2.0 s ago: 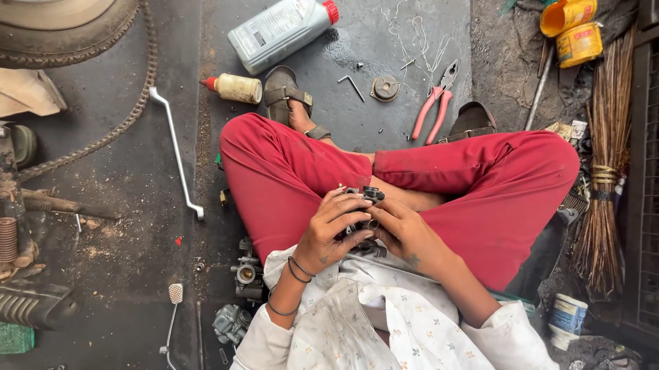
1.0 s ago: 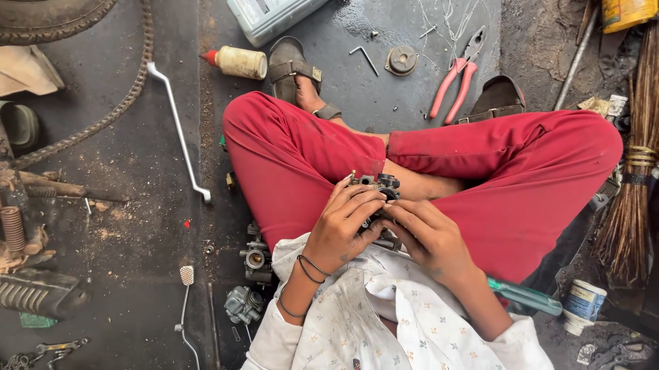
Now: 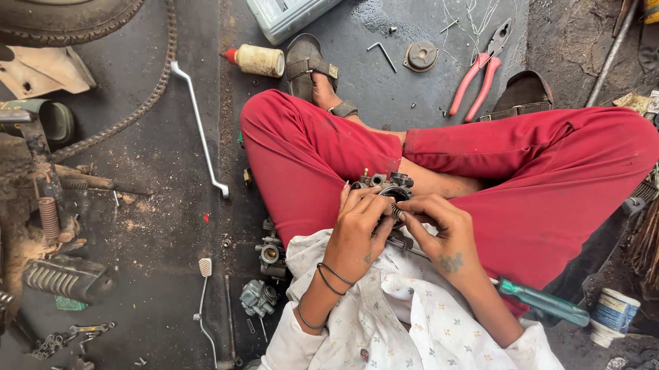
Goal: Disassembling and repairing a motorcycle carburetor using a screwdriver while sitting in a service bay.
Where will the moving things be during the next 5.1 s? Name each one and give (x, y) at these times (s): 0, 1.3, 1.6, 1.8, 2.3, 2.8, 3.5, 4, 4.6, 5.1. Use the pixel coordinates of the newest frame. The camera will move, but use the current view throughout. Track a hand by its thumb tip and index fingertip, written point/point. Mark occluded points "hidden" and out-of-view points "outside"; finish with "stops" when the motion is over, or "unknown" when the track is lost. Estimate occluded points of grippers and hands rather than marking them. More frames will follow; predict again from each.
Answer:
carburetor body: (387, 197) (381, 182) (378, 179) (381, 180) (392, 192) (388, 196) (389, 198) (384, 195) (381, 204) (386, 212)
round metal carburetor cap: (421, 56) (410, 48) (415, 43) (421, 66) (414, 202) (411, 202) (412, 201) (403, 200) (400, 199) (394, 204)
left hand: (392, 220)/(392, 205) (387, 206)/(389, 191) (384, 203)/(384, 186) (388, 203)/(388, 186) (394, 219)/(397, 192) (398, 221)/(398, 194) (397, 221)/(396, 192) (401, 219)/(398, 193) (397, 219)/(392, 193) (403, 231)/(389, 175)
right hand: (404, 217)/(401, 203) (416, 74)/(416, 40) (416, 73)/(411, 38) (418, 90)/(430, 55) (410, 189)/(413, 196) (410, 187)/(412, 193) (406, 204)/(413, 172) (413, 200)/(411, 178) (409, 201)/(413, 176) (394, 205)/(411, 175)

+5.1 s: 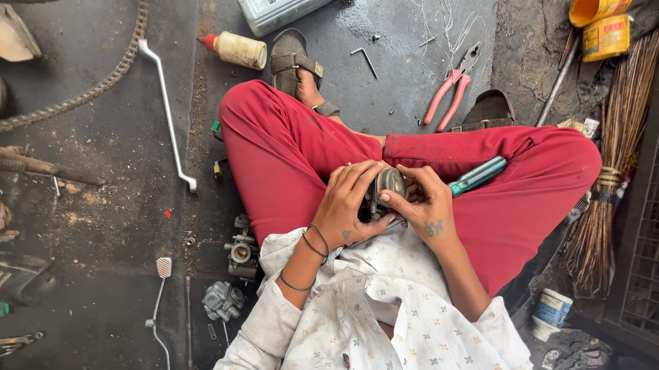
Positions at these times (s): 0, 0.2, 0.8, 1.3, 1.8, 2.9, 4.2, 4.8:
carburetor body: (376, 200) (376, 197) (381, 183) (376, 177) (373, 182) (377, 185) (371, 190) (373, 197)
round metal carburetor cap: (389, 190) (385, 188) (387, 183) (377, 183) (371, 190) (376, 194) (376, 194) (380, 198)
small screw: (418, 121) (418, 121) (418, 121) hidden hidden (392, 178) hidden hidden
left hand: (391, 219)/(381, 165) (397, 216)/(383, 162) (393, 207)/(383, 158) (383, 206)/(371, 157) (378, 213)/(366, 160) (383, 218)/(373, 165) (379, 219)/(375, 169) (370, 224)/(373, 177)
right hand: (382, 195)/(397, 167) (377, 196)/(394, 168) (433, 102)/(440, 90) (421, 116)/(418, 113) (411, 161)/(407, 153) (392, 185)/(390, 184) (391, 147)/(389, 147) (371, 237)/(356, 216)

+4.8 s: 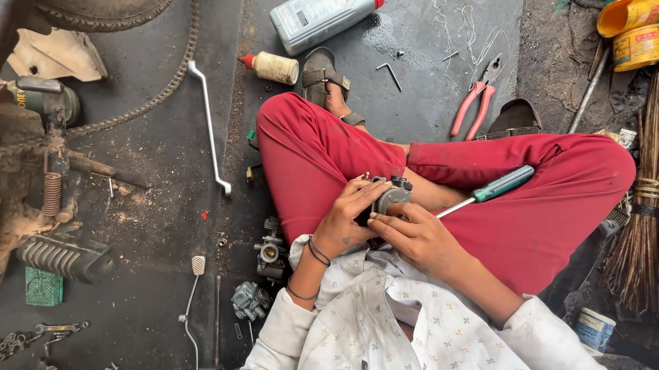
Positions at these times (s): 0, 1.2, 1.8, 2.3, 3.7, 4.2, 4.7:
green-handled screwdriver: (468, 201) (470, 205) (466, 205) (578, 210) (545, 217) (542, 214) (540, 207)
left hand: (386, 228)/(388, 183) (393, 229)/(387, 182) (392, 223)/(387, 176) (389, 221)/(382, 173) stops
right hand: (386, 239)/(372, 218) (433, 215)/(446, 217) (450, 203)/(473, 199) (555, 211)/(556, 202) (520, 208)/(533, 204) (521, 206)/(530, 201) (521, 200)/(530, 197)

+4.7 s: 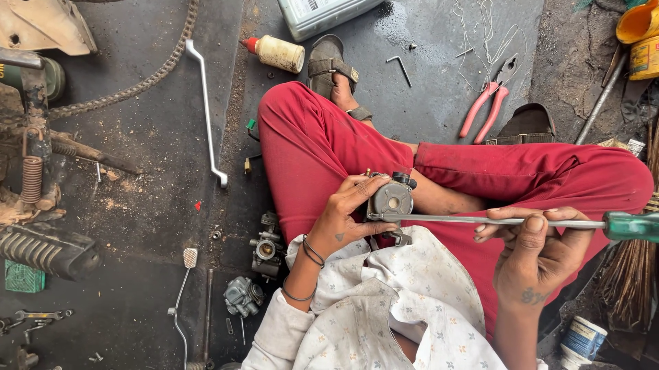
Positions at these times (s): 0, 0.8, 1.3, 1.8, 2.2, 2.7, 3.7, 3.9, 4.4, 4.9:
green-handled screwdriver: (546, 223) (550, 232) (557, 235) (554, 240) (563, 250) (597, 230) (580, 226) (589, 213) (603, 212) (609, 224)
left hand: (394, 230)/(388, 177) (393, 231)/(388, 177) (394, 228)/(388, 177) (379, 224)/(390, 181) stops
right hand: (537, 220)/(544, 217) (538, 228)/(551, 226) (546, 232)/(559, 229) (543, 239)/(559, 235) (612, 259)/(608, 255) (630, 242)/(623, 232) (604, 234)/(607, 226) (568, 213)/(574, 207) (562, 214)/(570, 195) (545, 224)/(546, 202)

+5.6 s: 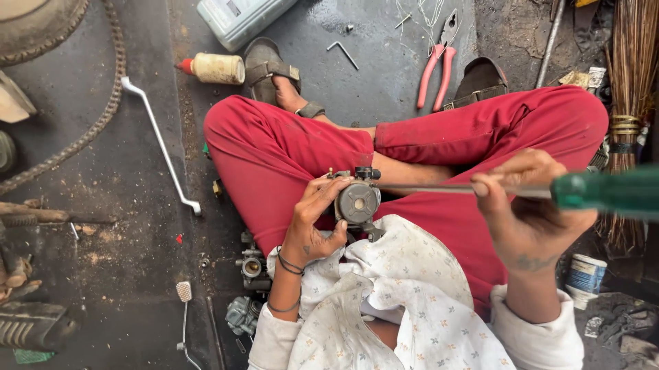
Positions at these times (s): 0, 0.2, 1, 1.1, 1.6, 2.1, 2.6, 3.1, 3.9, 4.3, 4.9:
carburetor body: (357, 199) (358, 198) (359, 197) (360, 197) (364, 200) (362, 204) (360, 202) (354, 204) (348, 212) (357, 197) (366, 198)
green-handled screwdriver: (525, 191) (540, 205) (535, 194) (531, 192) (502, 80) (466, 29) stops
left hand: (346, 222)/(348, 179) (346, 222)/(348, 179) (346, 220)/(349, 178) (347, 219)/(350, 177) (352, 222)/(354, 179) (349, 229)/(351, 185) (349, 237)/(354, 186) (350, 235)/(352, 186) (352, 236)/(354, 188) (372, 232)/(360, 174) (370, 221)/(365, 177)
right hand: (483, 176)/(497, 169) (495, 195)/(524, 152) (494, 198)/(489, 190) (486, 191)/(494, 186) (466, 133)/(469, 140) (385, 199)/(382, 182) (364, 247)/(343, 224) (369, 245)/(354, 225) (372, 240)/(355, 228) (366, 235)/(362, 223) (406, 188)/(393, 157)

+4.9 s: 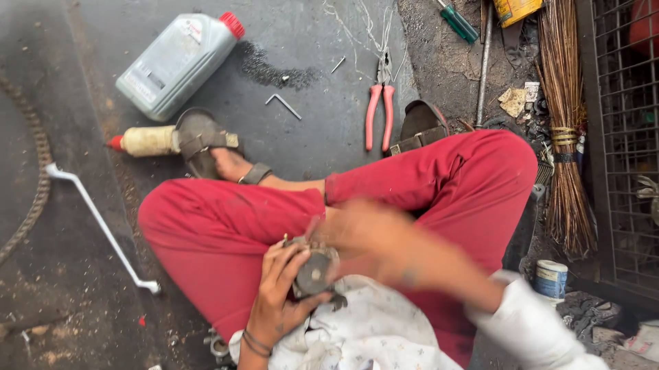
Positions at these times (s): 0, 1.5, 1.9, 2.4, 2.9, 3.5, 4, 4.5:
carburetor body: (312, 269) (318, 297) (310, 304) (307, 304) (305, 306) (306, 305) (297, 304) (305, 296)
round metal carburetor cap: (316, 273) (324, 296) (314, 304) (313, 305) (309, 305) (308, 303) (295, 300) (308, 290)
green-handled screwdriver: (451, 15) hidden (437, 362) outside outside outside outside (380, 237)
left hand: (321, 289)/(306, 250) (346, 334)/(319, 281) (332, 332)/(305, 283) (329, 336)/(304, 283) (326, 337)/(301, 282) (322, 333)/(300, 280) (317, 326)/(290, 273) (314, 312)/(293, 273)

